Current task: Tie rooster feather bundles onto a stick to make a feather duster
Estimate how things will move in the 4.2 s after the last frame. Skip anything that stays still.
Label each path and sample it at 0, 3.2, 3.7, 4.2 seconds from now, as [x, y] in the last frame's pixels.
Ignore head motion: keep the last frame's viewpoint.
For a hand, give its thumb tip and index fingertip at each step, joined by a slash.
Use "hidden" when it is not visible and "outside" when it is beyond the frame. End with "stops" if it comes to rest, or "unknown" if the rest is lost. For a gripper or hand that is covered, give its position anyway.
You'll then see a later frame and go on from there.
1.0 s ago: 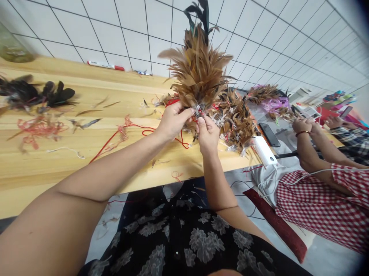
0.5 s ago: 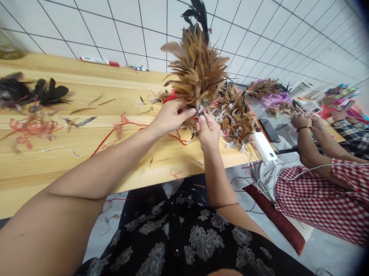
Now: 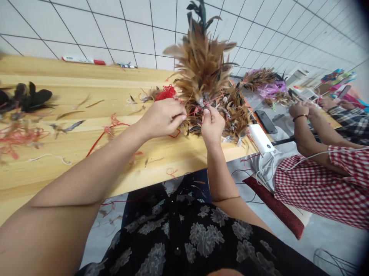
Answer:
brown feather duster on a stick: hidden [196, 61] [165, 69] [176, 60]
red yarn: [173, 133] [181, 129] [178, 130] [175, 130]
left hand: [185, 116]/[182, 121] [180, 96]/[174, 114] unknown

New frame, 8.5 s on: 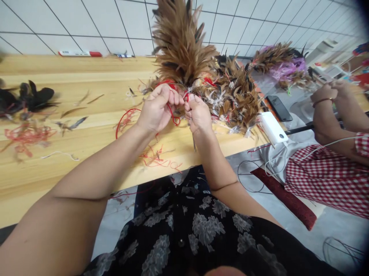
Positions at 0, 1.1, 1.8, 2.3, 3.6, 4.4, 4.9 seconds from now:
brown feather duster on a stick: [182, 50] [152, 49] [169, 59] [158, 58] [171, 68] [221, 63] [229, 84]
red yarn: [173, 113] [125, 114] [125, 111] [118, 111] [134, 111] [158, 115] [145, 114]
left hand: [169, 77]/[170, 103] [181, 90]/[178, 96] [188, 99]/[181, 101] [185, 98]/[180, 102] [189, 100]/[178, 105] [172, 80]/[171, 88] [172, 117]/[172, 112]
right hand: [188, 91]/[187, 97] [175, 104]/[174, 96] [177, 102]/[179, 109] [179, 107]/[177, 104] [171, 100]/[181, 112] [206, 95]/[209, 103] [216, 114]/[219, 123]

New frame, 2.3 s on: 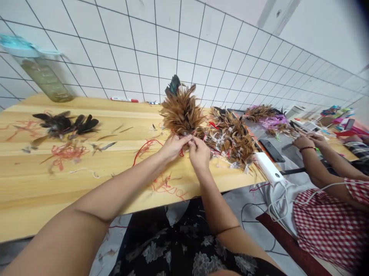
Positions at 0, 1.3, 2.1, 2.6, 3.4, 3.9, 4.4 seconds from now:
brown feather duster on a stick: [182, 111] [189, 117] [222, 117] [228, 130] [201, 124] [195, 123] [193, 122]
red yarn: [150, 142] [158, 142] [174, 147] [164, 145] stops
left hand: [198, 137]/[191, 138] [198, 137]/[189, 140] [187, 123]/[186, 128] [181, 149]/[182, 145] [205, 154]/[202, 152] [201, 156]/[197, 152] [201, 156]/[196, 153]
right hand: [190, 142]/[187, 139] [185, 137]/[191, 146] [211, 136]/[213, 141] [218, 150]/[220, 157] [202, 155]/[198, 152] [199, 157]/[197, 154] [197, 156]/[198, 158]

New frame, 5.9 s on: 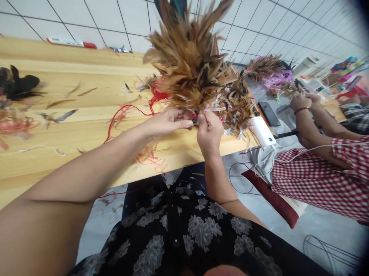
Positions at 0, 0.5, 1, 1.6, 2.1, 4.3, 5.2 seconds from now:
brown feather duster on a stick: [189, 61] [176, 71] [179, 71] [178, 74] [198, 68] [177, 63] [181, 55]
red yarn: [147, 112] [140, 112] [141, 112] [143, 112] [163, 105] [139, 112] [134, 116]
left hand: [198, 127]/[193, 122] [200, 108]/[187, 117] [196, 112]/[184, 119] [190, 113]/[181, 115] [190, 117]/[184, 109] [185, 121]/[185, 105] [182, 102]/[174, 118]
right hand: [200, 112]/[194, 121] [189, 118]/[187, 116] [188, 118]/[184, 116] [187, 118]/[187, 116] [200, 112]/[194, 118] [192, 100]/[201, 119] [197, 100]/[191, 104]

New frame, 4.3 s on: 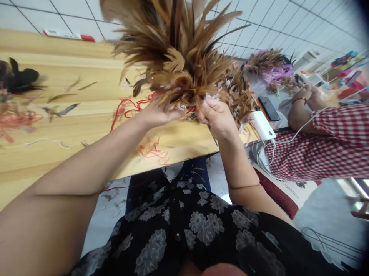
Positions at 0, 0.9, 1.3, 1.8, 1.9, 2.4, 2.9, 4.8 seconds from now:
brown feather duster on a stick: [179, 54] [182, 46] [172, 83] [163, 133] [157, 141] [165, 54] [165, 50] [164, 50]
red yarn: [141, 104] [138, 107] [137, 110] [178, 110] [180, 114] [141, 118] [134, 115] hidden
left hand: [187, 113]/[186, 99] [185, 92]/[176, 110] [194, 114]/[188, 119] [172, 101]/[166, 98] [177, 107]/[170, 104] [192, 118]/[185, 124] [187, 105]/[185, 109] unknown
right hand: [194, 91]/[203, 111] [198, 93]/[192, 98] [201, 98]/[198, 103] [199, 117]/[200, 125] [195, 123]/[197, 130] [201, 90]/[197, 92] [193, 89]/[192, 88] [163, 95]/[172, 109]

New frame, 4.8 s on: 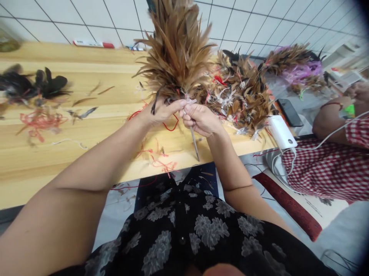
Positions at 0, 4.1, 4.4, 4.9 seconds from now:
brown feather duster on a stick: [176, 55] [180, 41] [179, 54] [159, 57]
small dark feather tuft: hidden hidden [131, 42] [176, 93]
right hand: [173, 100]/[181, 115] [189, 92]/[185, 100] [189, 97]/[189, 102] [187, 106]/[186, 106]

